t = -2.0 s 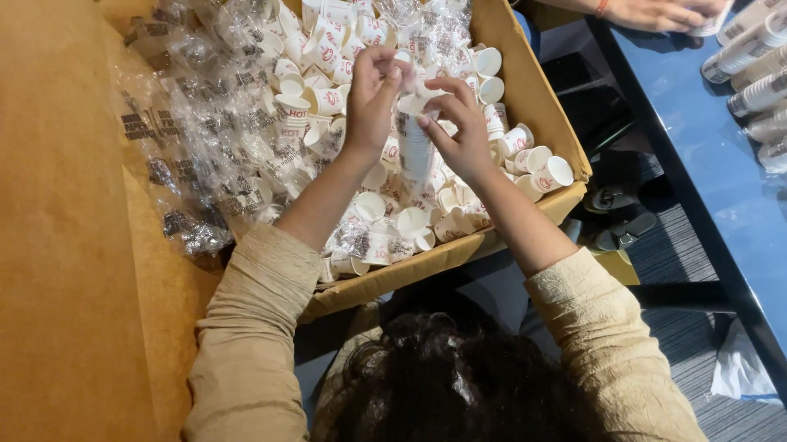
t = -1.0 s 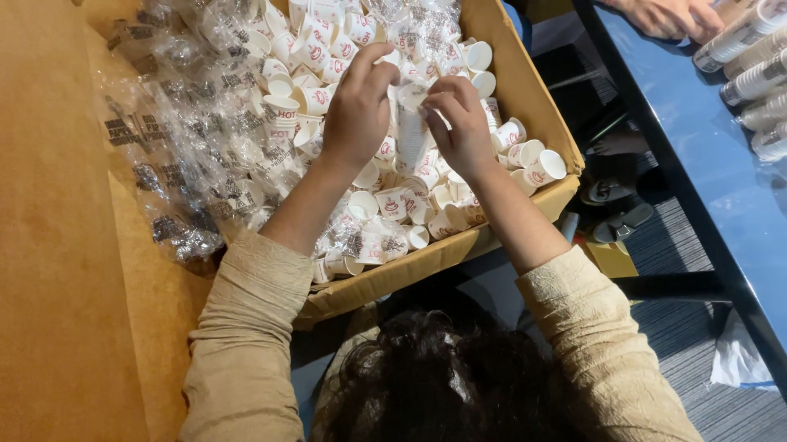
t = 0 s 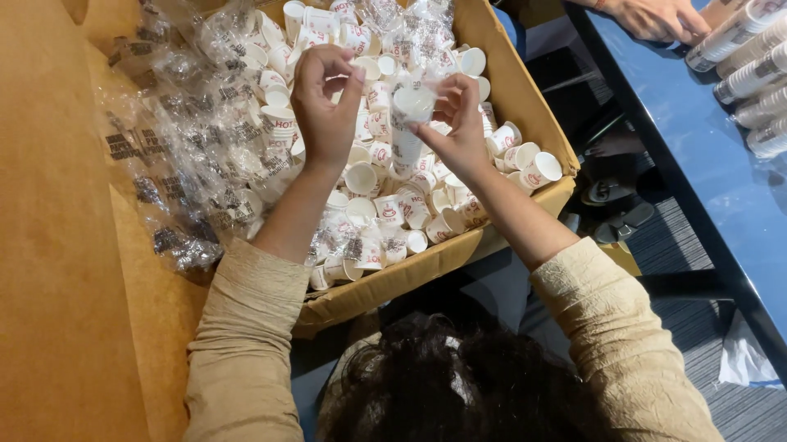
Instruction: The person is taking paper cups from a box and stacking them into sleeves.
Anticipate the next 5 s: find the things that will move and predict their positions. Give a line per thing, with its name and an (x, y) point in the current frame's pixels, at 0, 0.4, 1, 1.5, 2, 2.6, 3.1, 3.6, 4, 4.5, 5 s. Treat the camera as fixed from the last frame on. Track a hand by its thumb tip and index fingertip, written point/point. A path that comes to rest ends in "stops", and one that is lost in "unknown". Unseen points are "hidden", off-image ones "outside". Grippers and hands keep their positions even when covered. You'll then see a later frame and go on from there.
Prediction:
sleeved stack of paper cups: (409, 126) (401, 132) (401, 151) (398, 155) (419, 145) outside outside outside outside outside outside
left hand: (360, 72)/(349, 70) (351, 67)/(356, 68) (398, 139)/(399, 119) (398, 129)/(403, 126) (374, 94)/(375, 93) (674, 104)/(683, 69) outside outside outside outside outside
right hand: (411, 125)/(443, 84) (404, 140)/(416, 99) (411, 140)/(410, 125) (414, 135)/(410, 125) (428, 124)/(430, 113) (684, 166)/(722, 138) outside outside outside outside outside

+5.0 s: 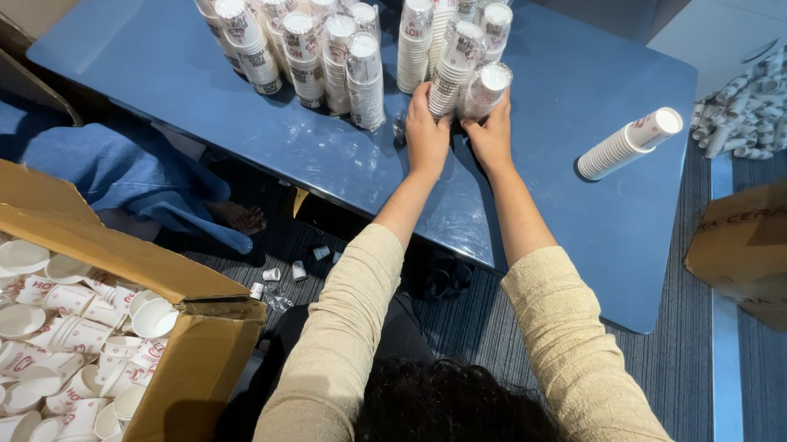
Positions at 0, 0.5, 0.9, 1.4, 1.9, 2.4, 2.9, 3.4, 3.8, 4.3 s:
sleeved stack of paper cups: (484, 92) (490, 89) (498, 91) (489, 87) outside stops
sleeved stack of paper cups with black label: (453, 70) (457, 70) (460, 78) (454, 78) (467, 106) (467, 106) (467, 106) hidden hidden hidden
white paper cup: hidden hidden hidden hidden hidden hidden hidden hidden (27, 387) (53, 414)
left hand: (449, 113)/(426, 83) (456, 117)/(430, 85) (454, 126)/(425, 91) (448, 134)/(428, 100) (440, 132)/(417, 104) (334, 176)/(332, 155) (54, 398)/(47, 385) outside outside outside
right hand: (465, 122)/(498, 74) (466, 123)/(505, 76) (470, 118)/(503, 85) (458, 123)/(489, 94) (482, 115)/(526, 89) (305, 181)/(305, 176) (47, 383)/(49, 362) (92, 389)/(96, 370) (3, 408)/(20, 388) (36, 406)/(44, 395)

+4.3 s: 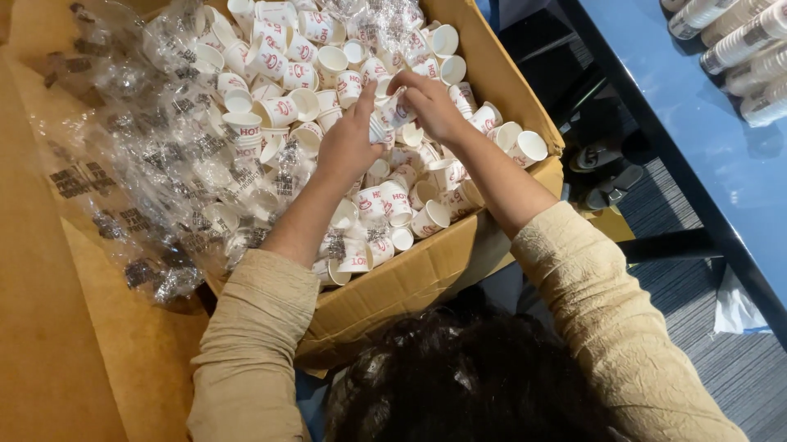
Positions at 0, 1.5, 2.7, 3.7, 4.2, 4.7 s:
stack of nested white paper cups: (379, 126) (398, 113) (389, 108) (375, 109) (376, 110) (368, 101)
left hand: (380, 150)/(370, 78) (404, 137)/(391, 81) (401, 125)/(382, 66) (390, 128)/(375, 90) (386, 134)/(377, 86) (377, 121)/(367, 78)
right hand: (405, 96)/(394, 94) (397, 107)/(400, 96) (443, 46)/(434, 55) (411, 140)/(394, 136) (405, 78)/(416, 85) (397, 103)/(393, 72)

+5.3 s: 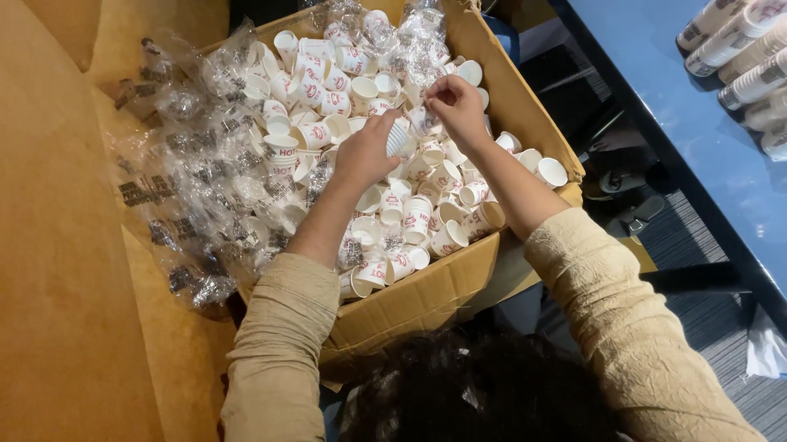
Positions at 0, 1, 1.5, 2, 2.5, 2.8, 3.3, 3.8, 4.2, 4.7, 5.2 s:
stack of nested white paper cups: (395, 138) (401, 134) (406, 133) (409, 134) (424, 140) (419, 136) (420, 147) (415, 148) (423, 147) (434, 159) (402, 134)
white paper cup: (424, 119) (428, 103) hidden hidden hidden hidden hidden hidden hidden hidden hidden
short bunch of nested paper cups: hidden hidden (456, 80) (467, 102) (445, 118) hidden hidden hidden hidden hidden hidden
left hand: (397, 162)/(397, 113) (400, 160)/(394, 103) (409, 157)/(408, 105) (408, 159)/(410, 106) (413, 164)/(441, 110) (408, 165)/(427, 106) (406, 173)/(430, 118) (407, 174)/(426, 120) (406, 174)/(432, 120) (433, 190)/(447, 124) (414, 145)/(408, 91)
right hand: (430, 105)/(431, 99) (437, 102)/(439, 86) (460, 90)/(457, 79) (478, 96)/(463, 94) (455, 102)/(443, 100) (457, 172)/(438, 143) (462, 181)/(446, 156) (445, 95)/(432, 104) (467, 87)/(428, 109) (459, 90)/(416, 103) (466, 83)/(464, 75)

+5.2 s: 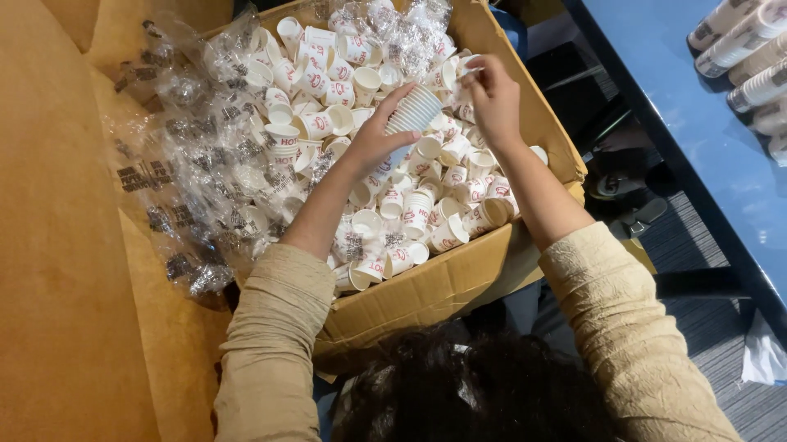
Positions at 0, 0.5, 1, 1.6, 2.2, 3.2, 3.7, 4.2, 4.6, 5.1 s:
stack of nested white paper cups: (405, 126) (410, 146) (404, 141) (406, 141) (403, 137) (394, 120) (426, 98) (488, 53) (509, 52) (496, 55)
clear plastic sleeve: hidden hidden hidden hidden hidden hidden hidden (399, 56) (398, 88) (398, 105)
white paper cup: (469, 71) (452, 92) hidden hidden hidden hidden hidden hidden hidden hidden
left hand: (416, 138)/(411, 83) (417, 131)/(425, 94) (409, 131)/(415, 94) (418, 148)/(422, 97) (400, 126)/(413, 84) (373, 83)/(386, 69) (274, 71)/(252, 41) (330, 86)/(335, 68) (332, 103)/(341, 91) (350, 112)/(355, 105)
right hand: (471, 75)/(469, 67) (464, 77)/(453, 72) (458, 133)/(454, 130) (441, 106)/(448, 125) (445, 131)/(434, 122) (388, 159)/(415, 62) (412, 130)/(452, 52) (467, 69)/(536, 36) (503, 58)/(554, 51) (482, 63)/(547, 46)

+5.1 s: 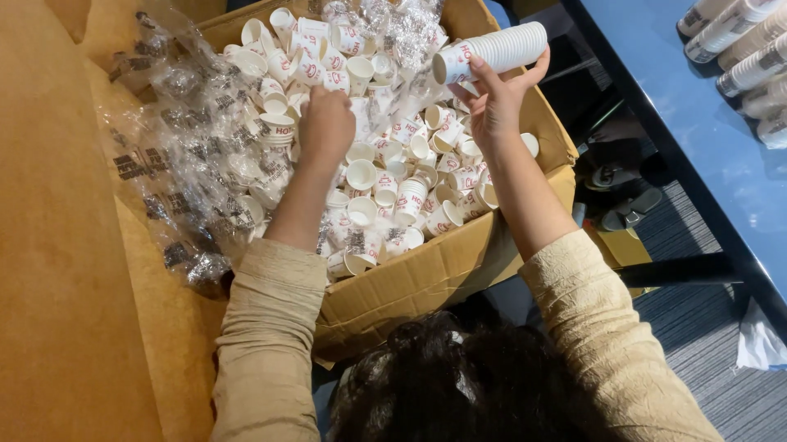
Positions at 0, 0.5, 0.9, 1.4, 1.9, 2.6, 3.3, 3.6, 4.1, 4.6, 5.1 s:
stack of nested white paper cups: (491, 54) (468, 58) (496, 51) (461, 60) (456, 63) (444, 76) (409, 110) (420, 94) (410, 108) (419, 95) (405, 116)
clear plastic sleeve: (393, 104) (392, 110) (406, 99) (401, 121) (386, 130) (399, 119) (379, 126) (397, 120) (391, 120) (397, 112) (385, 124)
left hand: (345, 111)/(351, 104) (430, 112)/(407, 106) (398, 94)/(395, 109) (398, 84)/(399, 106) (397, 86)/(399, 93) (423, 132)/(400, 67) (408, 96)/(398, 73) (421, 124)/(422, 45) (415, 135)/(407, 81) (417, 144)/(408, 41) (397, 134)/(395, 93)
right hand: (476, 62)/(541, 45) (451, 79)/(526, 32) (480, 72)/(559, 37) (425, 103)/(524, 38) (424, 113)/(520, 40) (422, 109)/(498, 51) (406, 134)/(415, 106) (416, 121)/(415, 103) (412, 134)/(412, 100) (420, 115)/(417, 103) (405, 152)/(402, 125)

